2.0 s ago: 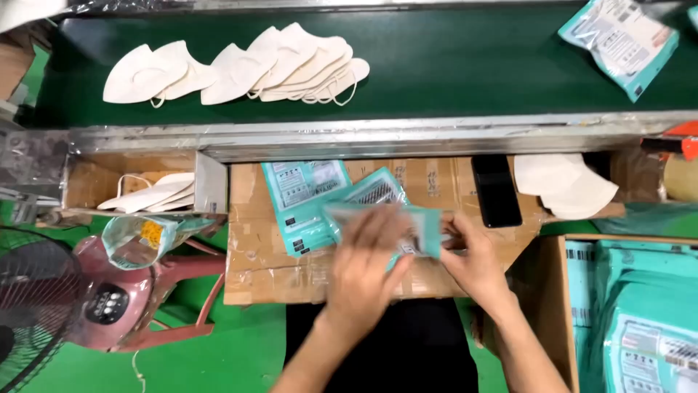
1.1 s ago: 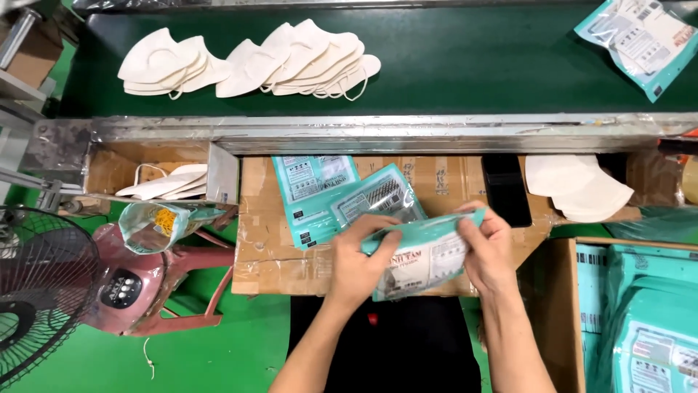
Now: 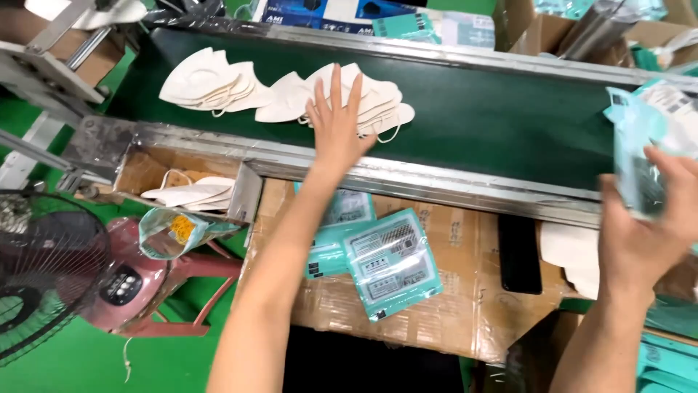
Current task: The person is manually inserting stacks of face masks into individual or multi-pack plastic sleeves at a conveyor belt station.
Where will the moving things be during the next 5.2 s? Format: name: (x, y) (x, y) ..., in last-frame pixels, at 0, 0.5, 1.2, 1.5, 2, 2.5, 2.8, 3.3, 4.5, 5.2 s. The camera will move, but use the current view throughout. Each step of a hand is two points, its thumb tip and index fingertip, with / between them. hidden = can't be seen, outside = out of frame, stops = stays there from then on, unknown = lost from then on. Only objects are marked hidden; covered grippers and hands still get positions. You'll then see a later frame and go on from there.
teal plastic mask pouch: (639, 158) outside stops
teal plastic mask pouch: (392, 263) (392, 263) (392, 263) (392, 263) (438, 288) (414, 276) (450, 288) (463, 275) (601, 369) (540, 385)
stack of white face masks: (338, 100) (540, 287) (509, 318) (502, 319) (499, 310) (446, 318) (446, 333) (459, 318) hidden hidden
left hand: (374, 133)/(356, 76) (504, 297)/(528, 250) (471, 345)/(479, 275) (484, 346)/(482, 278) (446, 313)/(442, 286) (409, 309)/(416, 298) (423, 288)/(424, 283) (436, 298)/(427, 278) (432, 289)/(434, 284) (433, 309)/(431, 309)
right hand: (620, 183)/(649, 167) (516, 292)/(531, 264) (485, 331)/(535, 277) (475, 335)/(526, 283) (511, 320)/(520, 301) (453, 304)/(456, 288) (444, 319)/(449, 309) (452, 297)/(475, 272) (523, 307)/(559, 290) (482, 305)/(484, 306)

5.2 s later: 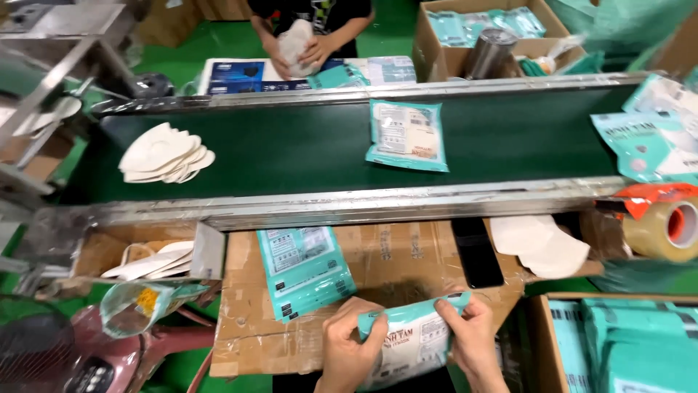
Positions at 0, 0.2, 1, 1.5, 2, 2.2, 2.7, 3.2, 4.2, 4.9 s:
teal plastic mask pouch: (412, 341) (415, 339) (447, 333) (469, 311) (421, 308) (437, 290) hidden hidden hidden hidden
stack of white face masks: (164, 155) (164, 155) (164, 155) (164, 155) (164, 155) (164, 155) (164, 155) (265, 148) (424, 301) (395, 277)
left hand: (382, 315)/(381, 316) (390, 320)/(390, 318) (428, 327)/(429, 323) (451, 300)/(449, 298) (390, 274)/(394, 272) (363, 298)/(356, 266) (275, 279)/(258, 263) (312, 176)/(279, 122) (428, 342)/(395, 267) (310, 284)/(311, 271)
right hand: (438, 303)/(439, 304) (427, 316)/(429, 314) (453, 333)/(460, 324) (480, 324)/(484, 317) (471, 314)/(462, 306) (508, 297)/(505, 297) (339, 256)/(340, 247) (356, 254)/(349, 249) (413, 331)/(445, 267) (417, 272)/(414, 256)

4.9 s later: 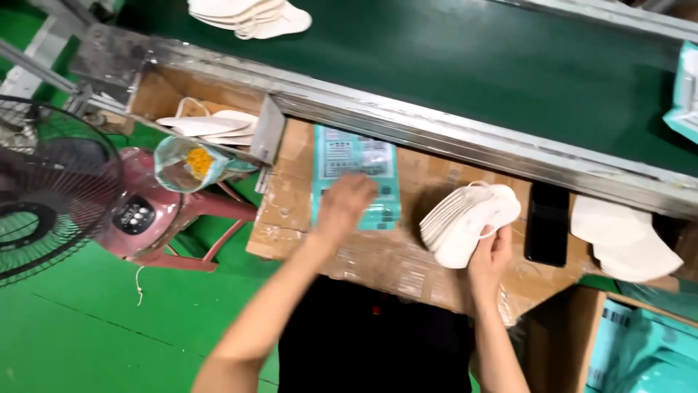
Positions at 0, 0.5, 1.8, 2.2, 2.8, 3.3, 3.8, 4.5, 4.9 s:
teal plastic mask pouch: (356, 175) (346, 158) (402, 176) (440, 219) (450, 264) (452, 263) outside hidden hidden
stack of white face masks: (469, 224) (375, 175) (441, 227) hidden hidden hidden hidden hidden hidden
stack of white face masks: (249, 16) (249, 16) (249, 16) (249, 16) (249, 16) (249, 16) (350, 37) (552, 278) (499, 260)
left hand: (371, 200)/(376, 187) (354, 180)/(358, 174) (415, 223)/(407, 212) (450, 279)/(460, 261) (420, 236)/(422, 230) (459, 261)/(461, 256) (390, 82)/outside (499, 279)/(528, 206) (440, 276)/(434, 230)
right hand: (488, 225)/(490, 208) (406, 168)/(398, 163) (451, 246)/(444, 231) (473, 248)/(476, 234) (516, 242)/(517, 237) (483, 256)/(486, 249) outside (551, 279)/(568, 261) (511, 270)/(521, 259)

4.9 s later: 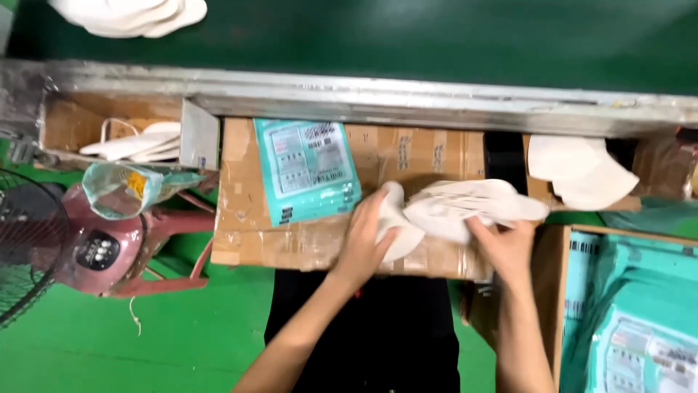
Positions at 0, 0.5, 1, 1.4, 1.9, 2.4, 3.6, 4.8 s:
teal plastic mask pouch: (306, 167) (306, 167) (306, 167) (306, 167) (306, 167) (298, 159) (341, 155) (412, 193)
stack of white face masks: (464, 210) (411, 216) (434, 224) (448, 201) (435, 203) (395, 189) (359, 220) hidden
left hand: (400, 239)/(385, 195) (394, 241)/(359, 197) (424, 245)/(405, 178) (429, 234)/(418, 172) (423, 225)/(409, 174) (300, 199)/(308, 186) (336, 196)/(337, 182) (419, 242)/(421, 220)
right hand: (468, 218)/(476, 205) (419, 224)/(431, 198) (426, 245)/(466, 182) (429, 230)/(463, 182) (430, 226)/(459, 183) (428, 176)/(423, 161) (375, 203)/(386, 194) (446, 224)/(449, 212)

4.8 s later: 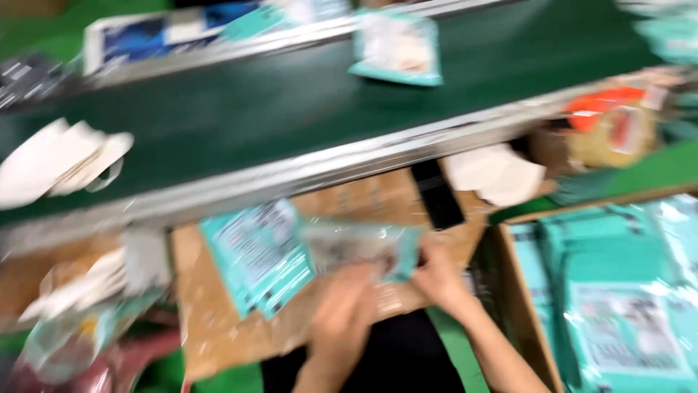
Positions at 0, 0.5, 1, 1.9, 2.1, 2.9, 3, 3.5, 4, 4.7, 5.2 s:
teal plastic mask pouch: (362, 251) (352, 293) (356, 299) (348, 315) (410, 261) hidden hidden hidden hidden hidden hidden
teal plastic mask pouch: (260, 251) (260, 251) (260, 251) (260, 251) (260, 251) (241, 254) (233, 253) (231, 253) (246, 253) (242, 250) (266, 262)
pile of empty teal pouches: (260, 257) (260, 257) (260, 257) (260, 257) (260, 257) (239, 260) (231, 259) (229, 259) (245, 258) (241, 255) (266, 266)
stack of white face masks: (63, 162) (63, 162) (63, 162) (63, 162) (63, 162) (63, 162) (63, 162) (63, 162) (63, 162) (63, 162) (216, 113)
left hand: (379, 296)/(373, 276) (302, 295)/(297, 285) (317, 297)/(320, 291) (354, 303)/(350, 297) (318, 297)/(305, 270) (217, 292)/(192, 281) (206, 286)/(182, 277) (202, 277)/(176, 270) (234, 283)/(207, 275) (219, 281)/(182, 273) (236, 130)/(234, 111)
right hand: (402, 266)/(401, 255) (399, 257)/(401, 252) (373, 280)/(377, 278) (373, 305)/(376, 294) (484, 234)/(477, 224) (286, 254)/(285, 234) (274, 254)/(275, 232) (261, 261)/(272, 229) (272, 255)/(279, 225) (283, 229)/(283, 209) (347, 239)/(338, 226)

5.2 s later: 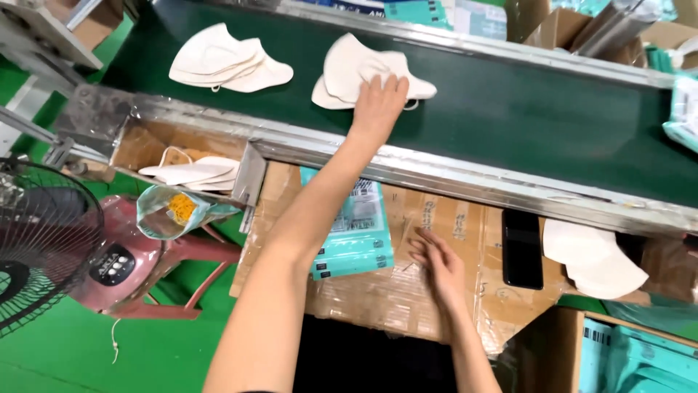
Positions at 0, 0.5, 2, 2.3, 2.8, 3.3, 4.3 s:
teal plastic mask pouch: (354, 224) (354, 224) (354, 224) (354, 224) (354, 224) (352, 220) (394, 228)
stack of white face masks: (369, 76) (504, 301) (457, 296) (462, 295) (458, 287) (472, 266) (413, 280)
left hand: (395, 100)/(403, 83) (477, 324)/(488, 257) (461, 318)/(439, 251) (469, 319)/(447, 250) (459, 309)/(447, 255) (357, 253)/(362, 244) (378, 250)/(372, 239)
right hand: (434, 246)/(430, 231) (494, 308)/(504, 285) (459, 313)/(532, 265) (457, 311)/(526, 264) (464, 307)/(505, 265) (492, 268)/(486, 255) (429, 257)/(436, 246)

